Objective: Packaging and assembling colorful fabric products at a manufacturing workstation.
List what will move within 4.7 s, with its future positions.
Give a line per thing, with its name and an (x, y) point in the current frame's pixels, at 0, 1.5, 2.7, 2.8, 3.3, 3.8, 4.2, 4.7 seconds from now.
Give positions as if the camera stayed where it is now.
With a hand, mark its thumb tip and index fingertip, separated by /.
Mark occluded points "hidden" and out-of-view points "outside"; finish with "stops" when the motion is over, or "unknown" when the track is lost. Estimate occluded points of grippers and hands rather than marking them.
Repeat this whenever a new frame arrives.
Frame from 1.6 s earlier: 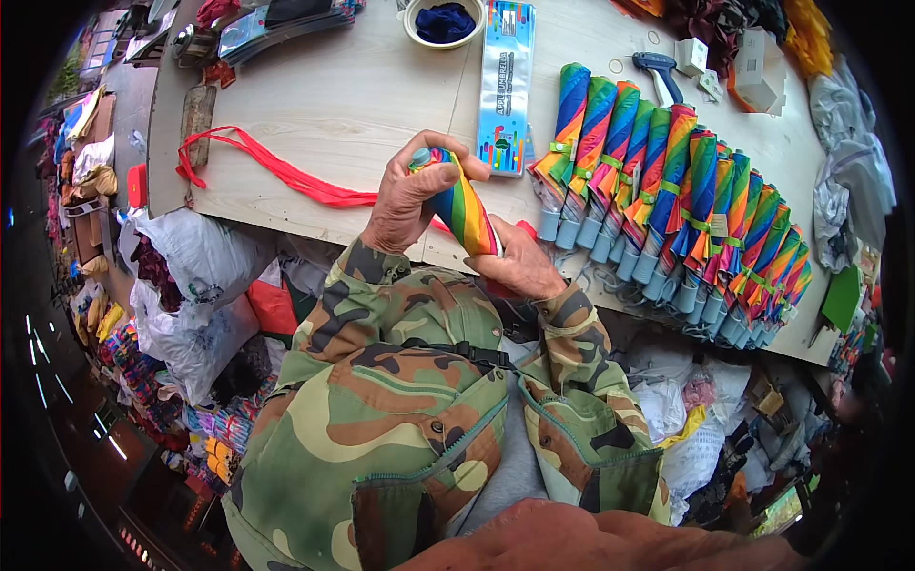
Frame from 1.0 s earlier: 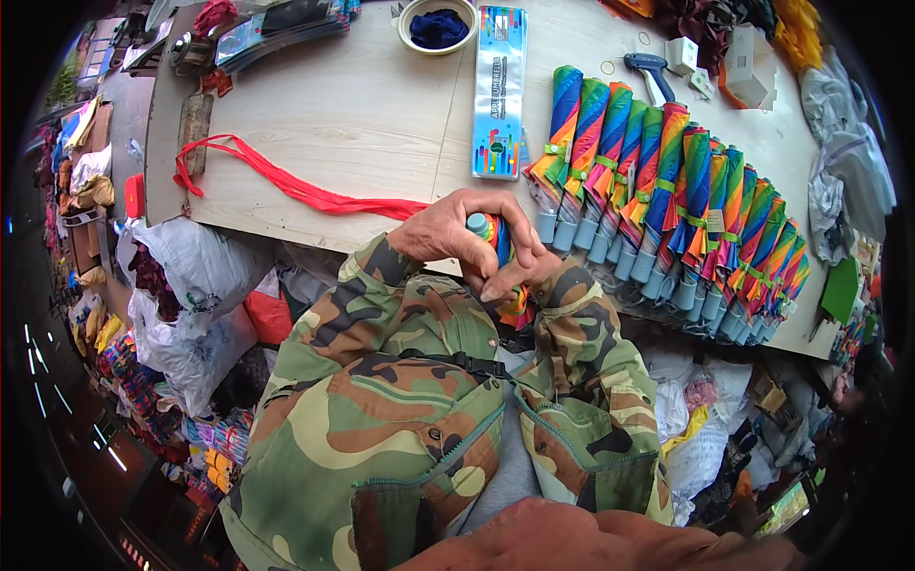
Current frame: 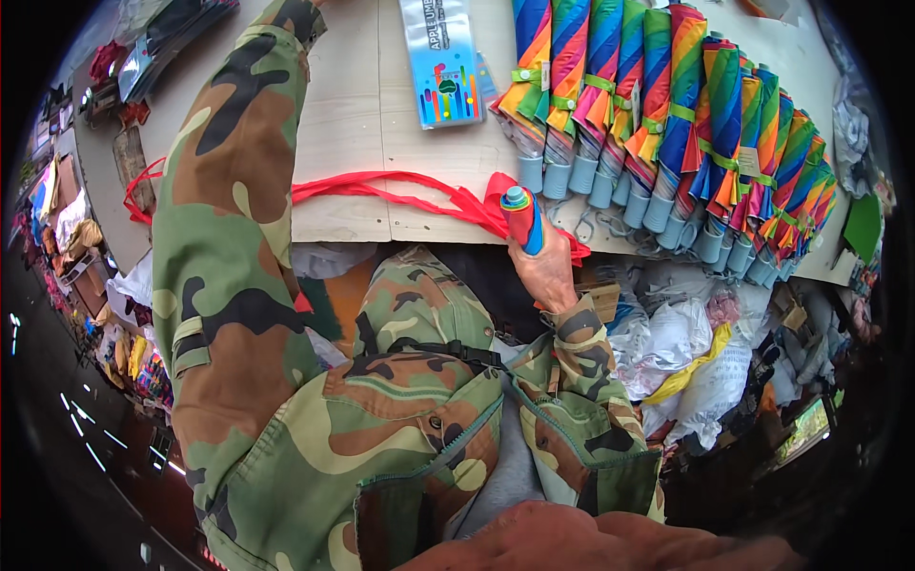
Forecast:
rainbow folding umbrella: (532, 243) (527, 229) (522, 234) (523, 233) (522, 225) (525, 218) (463, 273) (468, 268)
printed clear plastic sleeve: (439, 36) (439, 36) (439, 36) (439, 36) (399, 28) (420, 121) (423, 137) (411, 127)
left hand: outside (433, 297)/(430, 279) (438, 121)/(449, 98) (435, 115)/(445, 99) (401, 107)/(410, 102) (436, 177)/(431, 176) (430, 187)/(420, 190) (422, 190)/(425, 183)
right hand: (512, 238)/(523, 218) (498, 246)/(506, 227) (497, 224)/(505, 210) (497, 221)/(504, 207) (501, 208)/(503, 195) (501, 197)/(504, 183) (460, 282)/(469, 256) (460, 273)/(468, 235)

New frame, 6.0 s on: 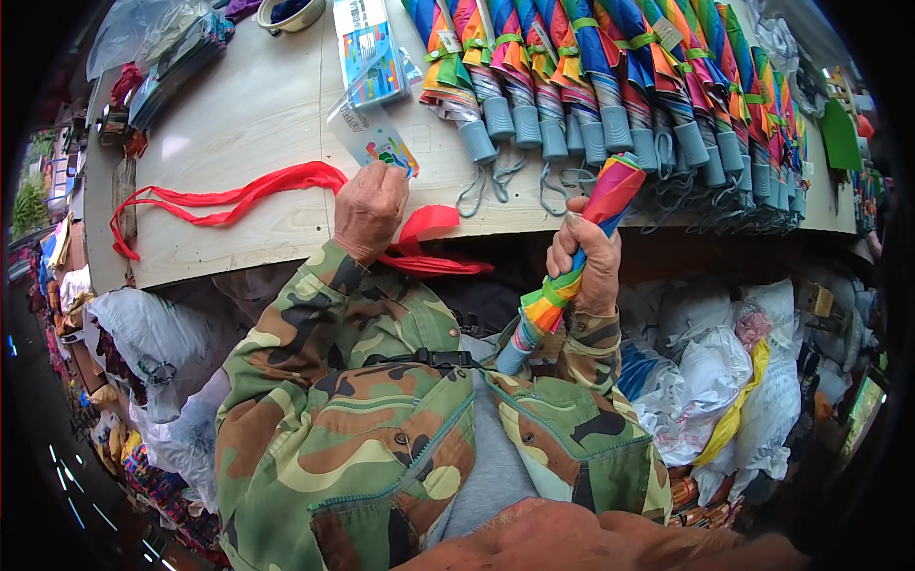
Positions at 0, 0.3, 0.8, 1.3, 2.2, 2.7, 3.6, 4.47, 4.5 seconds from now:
rainbow folding umbrella: (572, 266) (531, 258) (487, 234) (483, 239) (497, 225) (487, 238) (471, 236) (467, 267) (468, 267)
printed clear plastic sleeve: (363, 120) (375, 125) (382, 123) (378, 120) (373, 121) (343, 139) (350, 130) (378, 145) (380, 145)
left hand: (403, 185)/(401, 181) (411, 193)/(411, 186) (404, 182)/(411, 175) (406, 178)/(412, 178) (403, 192)/(400, 187) (404, 181)/(406, 186) (410, 176)/(397, 176) (414, 199)/(453, 185) (417, 199)/(455, 183)
right hand: (578, 215)/(571, 200) (505, 249)/(510, 232) (487, 242)/(494, 231) (489, 237)/(492, 222) (496, 244)/(509, 218) (494, 234)/(497, 226) (487, 241)/(490, 224) (451, 280)/(440, 267) (453, 282)/(440, 268)

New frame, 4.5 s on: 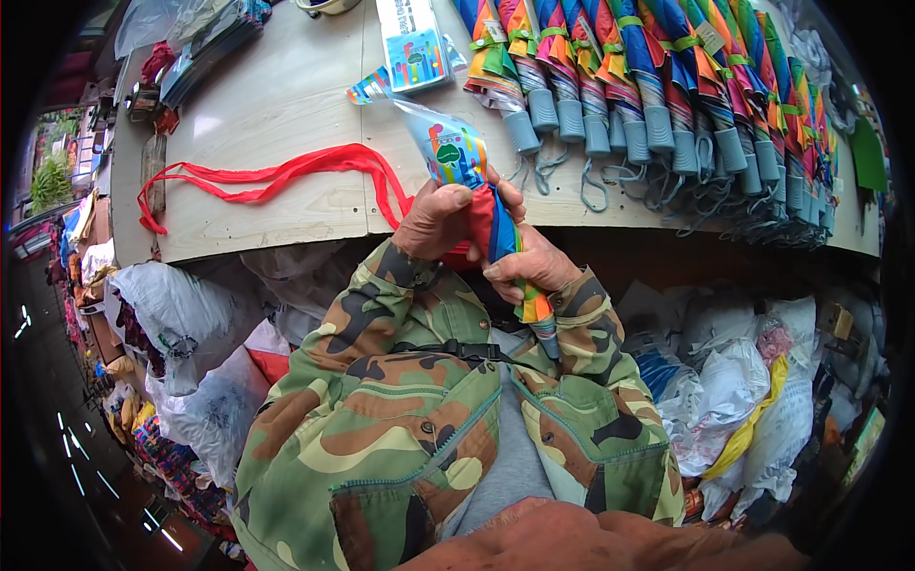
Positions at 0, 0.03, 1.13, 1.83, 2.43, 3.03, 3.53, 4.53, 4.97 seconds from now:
rainbow folding umbrella: (506, 257) (508, 257) (473, 200) (466, 218) (457, 221) (416, 184) (382, 169) (356, 163) (258, 169)
printed clear plastic sleeve: (423, 128) (426, 128) (427, 117) (419, 144) (409, 160) (377, 132) (354, 145) (341, 149) (250, 155)
left hand: (457, 186)/(496, 174) (461, 185)/(498, 172) (495, 181)/(491, 169) (476, 228)/(475, 195) (465, 212)/(460, 189) (417, 147)/(431, 148) (406, 156)/(435, 152) (362, 138)/(398, 139) (318, 161)/(324, 167)
right hand: (488, 270)/(478, 256) (490, 271)/(478, 256) (460, 217)/(487, 189) (454, 254)/(510, 172) (473, 260)/(482, 220) (451, 248)/(475, 205) (444, 240)/(465, 212) (403, 249)/(440, 210) (350, 267)/(371, 233)

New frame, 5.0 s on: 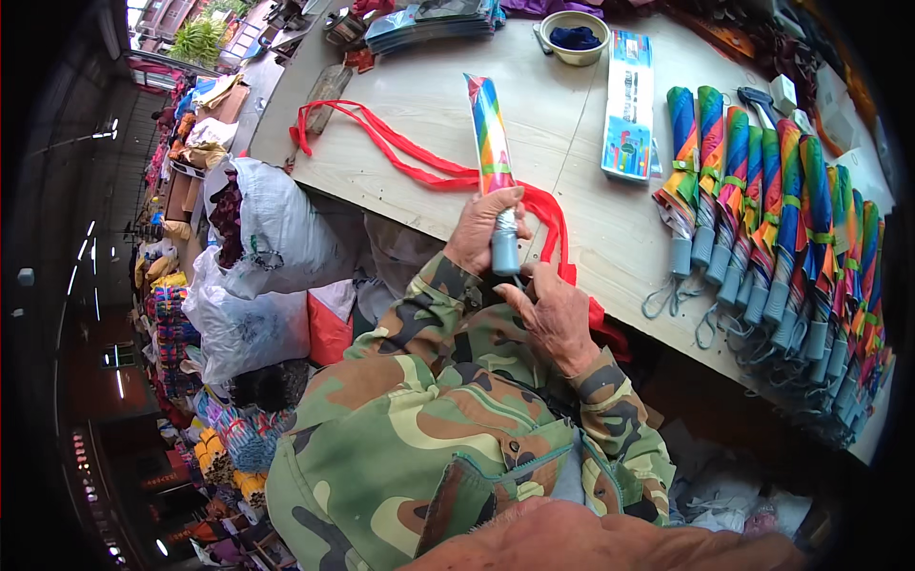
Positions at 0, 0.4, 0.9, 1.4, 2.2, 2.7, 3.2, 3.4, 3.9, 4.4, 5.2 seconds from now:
rainbow folding umbrella: (496, 174) (358, 108) (346, 112) stops
printed clear plastic sleeve: (493, 157) (361, 100) (348, 105) stops
rainbow folding umbrella: (709, 174) (709, 174) (709, 174) (709, 174) (709, 174) (702, 168) (677, 220) (590, 268) (576, 288) (577, 286) (662, 328)
left hand: (516, 189)/(516, 196) (370, 141)/(353, 145) (368, 132)/(353, 117) (579, 212)/(588, 189) (649, 263)/(664, 230) (648, 261)/(662, 229) (651, 292)/(692, 273) (622, 305)/(638, 293) (604, 292)/(591, 292) (611, 300)/(628, 279) (617, 397)/(638, 396)
right hand: (499, 293)/(528, 274) (596, 298)/(610, 289) (682, 260)/(706, 250) (694, 266)/(722, 256) (693, 273)/(720, 267) (674, 235)/(699, 229) (673, 340)/(671, 305) (645, 354)/(641, 323) (671, 321)/(658, 325) (655, 316)/(638, 314) (672, 255)/(657, 234)

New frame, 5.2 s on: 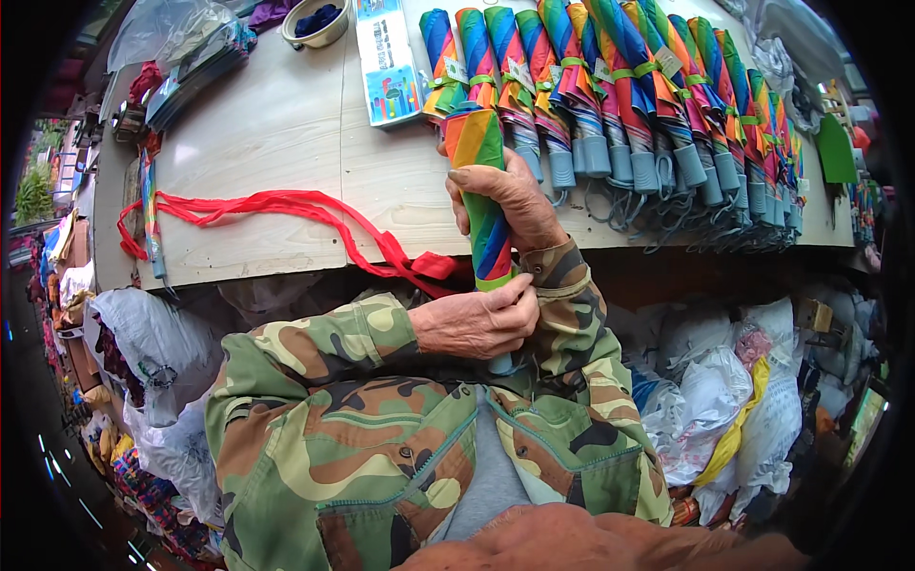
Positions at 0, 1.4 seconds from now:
rainbow folding umbrella: (489, 243) (467, 253)
left hand: (503, 328)/(523, 316) (477, 268)/(499, 185)
right hand: (461, 167)/(447, 156) (456, 272)/(443, 245)

